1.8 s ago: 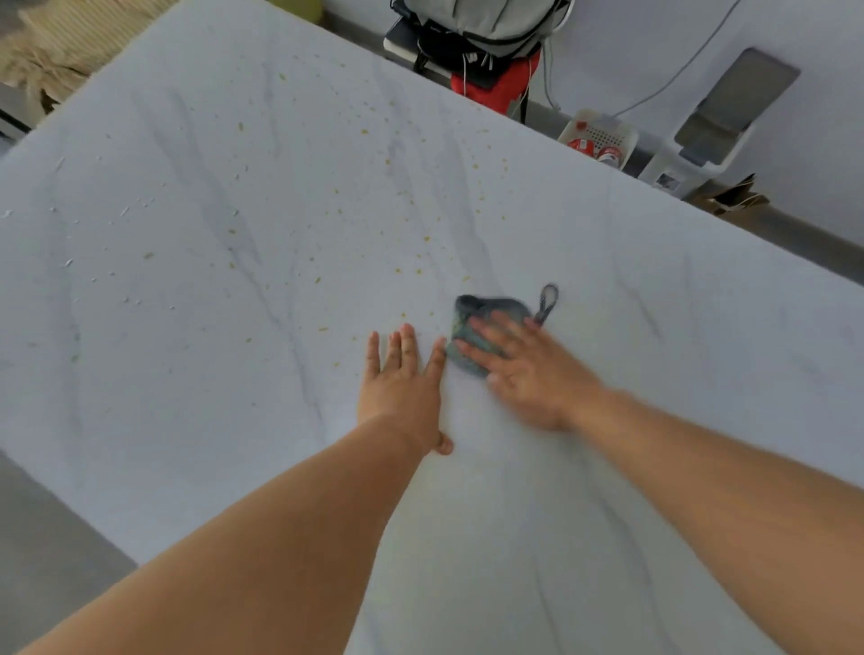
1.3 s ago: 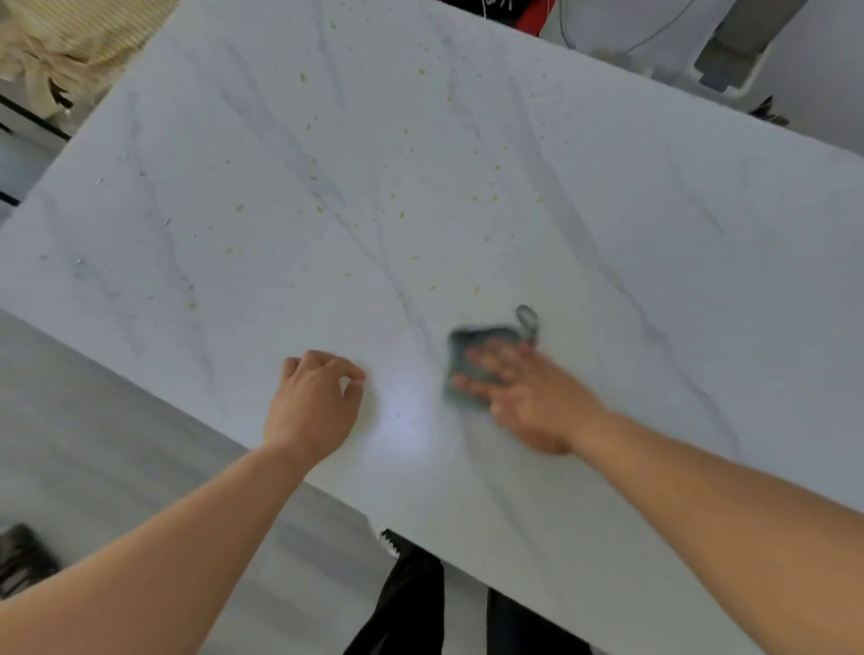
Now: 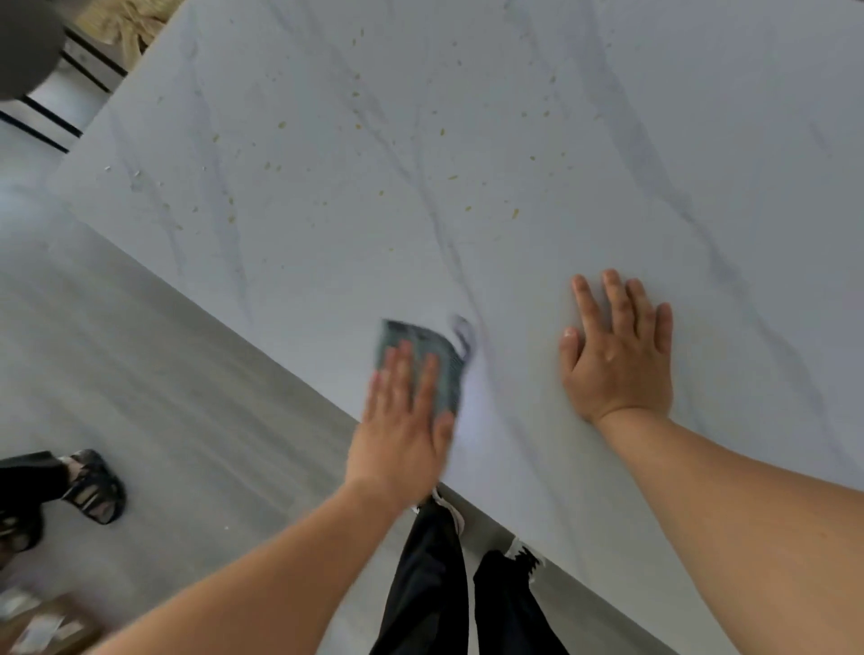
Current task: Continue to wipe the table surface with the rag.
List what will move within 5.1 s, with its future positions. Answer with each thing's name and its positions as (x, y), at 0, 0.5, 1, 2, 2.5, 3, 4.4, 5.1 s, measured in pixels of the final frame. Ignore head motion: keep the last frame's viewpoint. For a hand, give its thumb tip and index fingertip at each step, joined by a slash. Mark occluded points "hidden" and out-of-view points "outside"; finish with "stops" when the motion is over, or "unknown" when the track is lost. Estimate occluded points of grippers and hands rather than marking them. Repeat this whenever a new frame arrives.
gray-green rag with hanging loop: (420, 367) (468, 391) (523, 257) (606, 98) (678, 76) outside (434, 225) (315, 324)
left hand: (443, 403)/(419, 351) (480, 436)/(465, 377) (534, 292)/(527, 241) (616, 134)/(617, 86) (682, 100)/(694, 60) (748, 9)/outside (443, 252)/(436, 210) (337, 353)/(314, 310)
right hand: (576, 328)/(590, 279) (577, 330)/(591, 280) (576, 333)/(607, 282) (679, 208)/(704, 176) (677, 212)/(704, 174) (672, 215)/(702, 174) (515, 248)/(530, 214) (496, 255)/(516, 225)

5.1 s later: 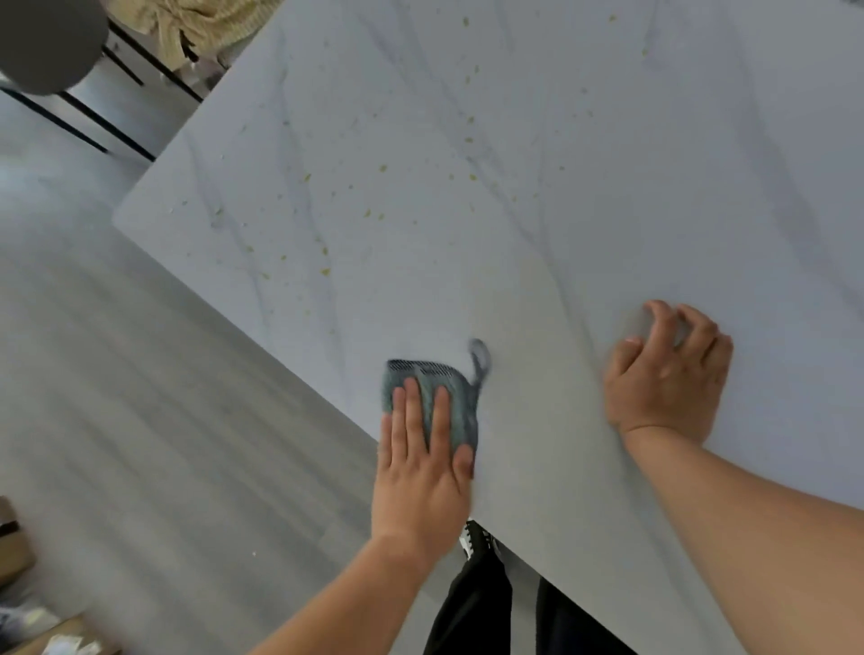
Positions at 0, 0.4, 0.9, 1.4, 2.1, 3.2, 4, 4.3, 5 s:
gray-green rag with hanging loop: (431, 405) (489, 379) (465, 219) (666, 204) (593, 96) outside outside outside (577, 159)
left hand: (457, 441)/(430, 388) (499, 423)/(490, 364) (491, 242)/(463, 201) (678, 238)/(674, 183) (627, 121)/(598, 81) (749, 6)/outside (795, 8)/outside (723, 9)/outside (572, 190)/(581, 150)
right hand: (642, 341)/(665, 308) (639, 341)/(665, 309) (638, 340)/(666, 307) (640, 342)/(657, 315) (763, 183)/(767, 160) (795, 117)/(819, 97) (793, 123)/(812, 107) (797, 120)/(816, 103) (796, 120)/(825, 95)

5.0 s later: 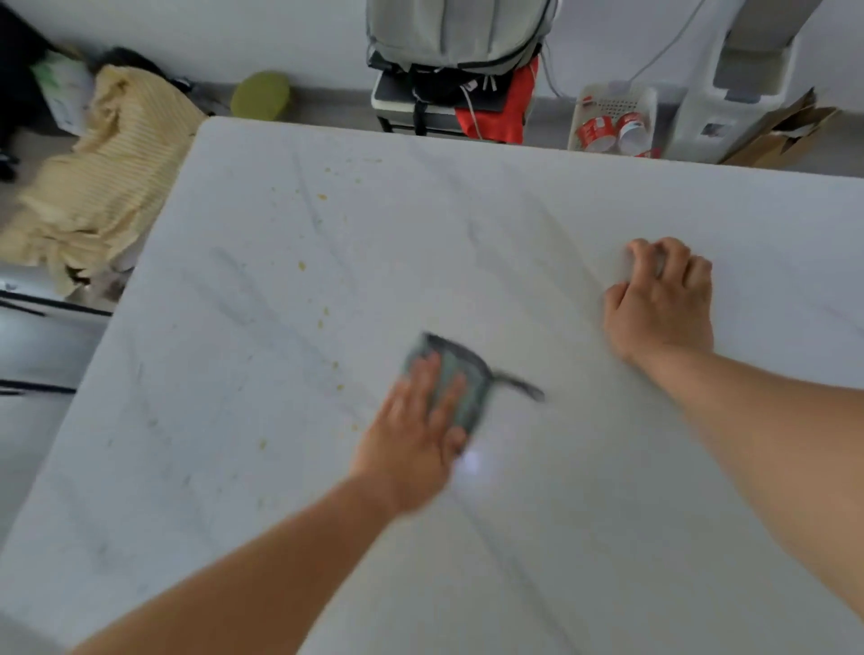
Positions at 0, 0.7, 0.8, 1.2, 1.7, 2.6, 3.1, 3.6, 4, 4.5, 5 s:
gray-green rag with hanging loop: (447, 384) (301, 623) outside outside outside (211, 630) (224, 654) (302, 610) (325, 430) (296, 366) (271, 301)
left hand: (453, 421)/(448, 370) (349, 641)/(303, 591) outside outside outside/(226, 646) outside/(63, 631) outside/(72, 630) (234, 508)/(193, 455) (290, 460)/(196, 381) (292, 461)/(209, 372) (291, 464)/(212, 373)
right hand: (629, 285)/(643, 253) (480, 530)/(461, 529) (444, 555)/(425, 554) (332, 612)/(311, 611) (249, 636)/(228, 631) outside/(190, 631) outside outside/(268, 649) (318, 497)/(293, 446) (297, 422)/(270, 389) (282, 334)/(255, 317)

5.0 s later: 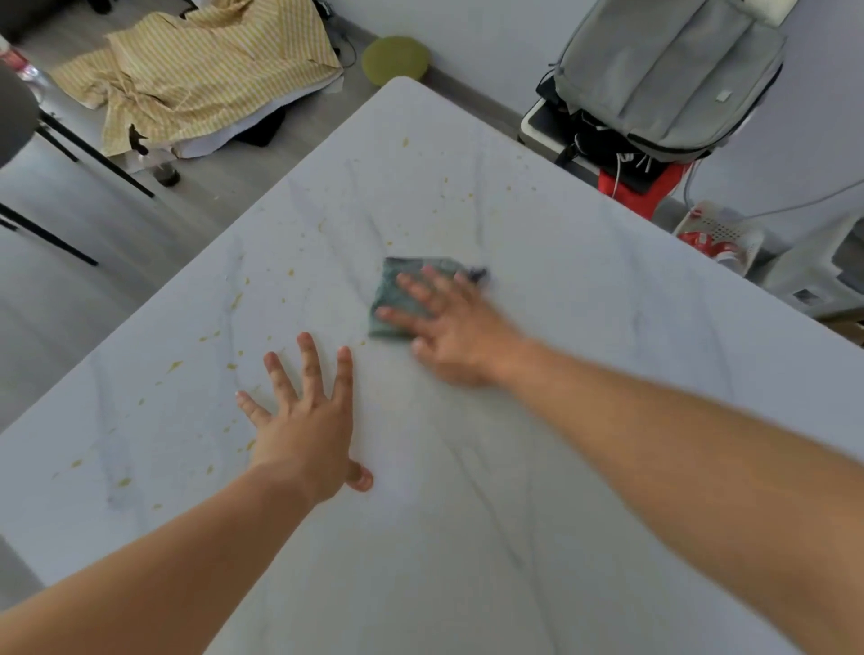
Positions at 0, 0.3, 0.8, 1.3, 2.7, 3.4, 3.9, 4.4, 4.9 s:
gray-green rag with hanging loop: (416, 296) (536, 226) (419, 393) (245, 511) (9, 475) (269, 295) (256, 432) (271, 314) (209, 246)
left hand: (377, 477)/(336, 346) (377, 478)/(339, 345) (344, 458)/(323, 381) outside outside/(7, 425) (27, 346)/(61, 344) (148, 296)/(166, 309) (127, 281)/(150, 304) (128, 277)/(150, 297)
right hand: (416, 335)/(387, 302) (502, 240)/(506, 212) (386, 436)/(387, 386) (212, 570)/(216, 505) outside (219, 314)/(263, 292) (210, 423)/(269, 408) (229, 319)/(265, 288) (168, 267)/(166, 239)

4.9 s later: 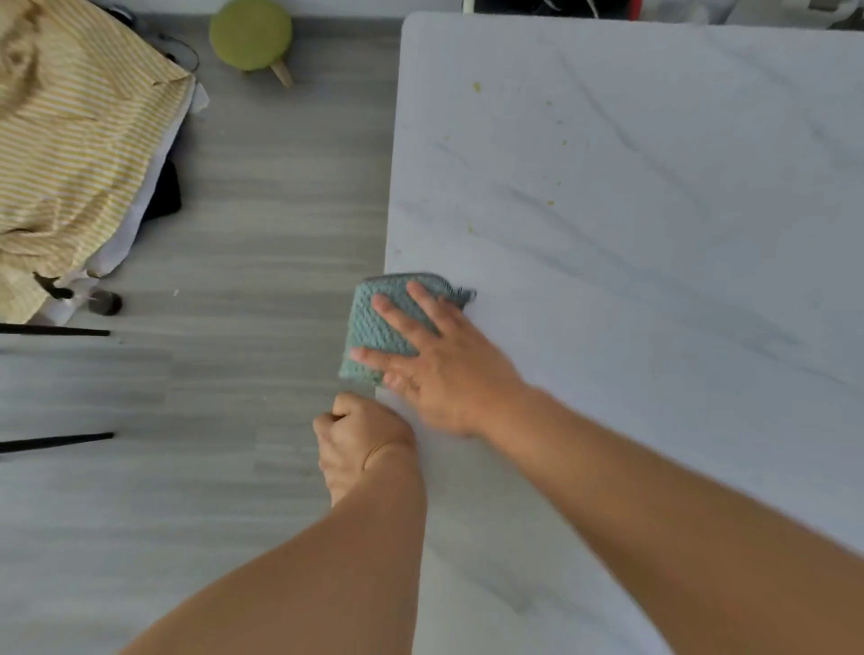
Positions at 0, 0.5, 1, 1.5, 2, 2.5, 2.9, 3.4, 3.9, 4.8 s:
gray-green rag with hanging loop: (396, 324) (430, 231) (511, 119) (659, 161) (497, 84) (424, 18) (641, 36) (431, 22) (696, 36) (500, 110)
left hand: (331, 412)/(342, 417) (334, 416)/(352, 412) (336, 417)/(354, 413) (362, 286)/(369, 283) (358, 231)/(360, 250) (359, 229)/(366, 245) (363, 228)/(369, 243) (358, 229)/(361, 245) stops
right hand: (379, 372)/(343, 347) (434, 259)/(406, 229) (490, 149)/(485, 138) (626, 184)/(627, 171) (482, 122)/(470, 93) (397, 53)/(381, 39) (618, 63)/(617, 52) (413, 37)/(403, 8) (654, 60)/(672, 15) (519, 138)/(508, 116)

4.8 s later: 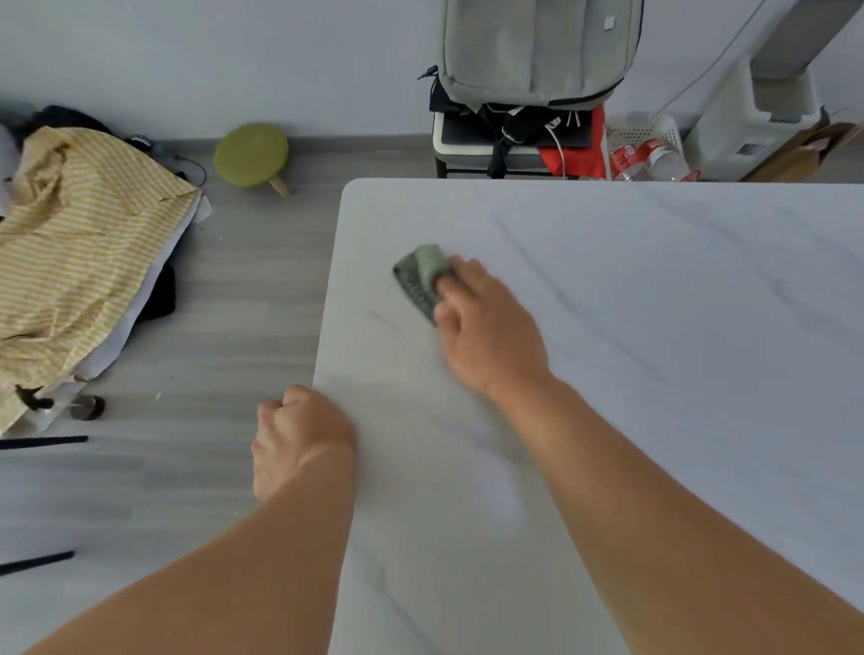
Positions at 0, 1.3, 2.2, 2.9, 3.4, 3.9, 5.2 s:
gray-green rag with hanging loop: (428, 280) (749, 199) (559, 387) outside outside outside outside
left hand: (281, 408)/(289, 415) (283, 405)/(292, 416) (319, 419)/(331, 416) (293, 432)/(302, 382) (303, 634)/(337, 534) outside/(336, 582) outside
right hand: (446, 310)/(440, 281) (720, 212)/(741, 196) (550, 453)/(557, 398) outside outside outside outside

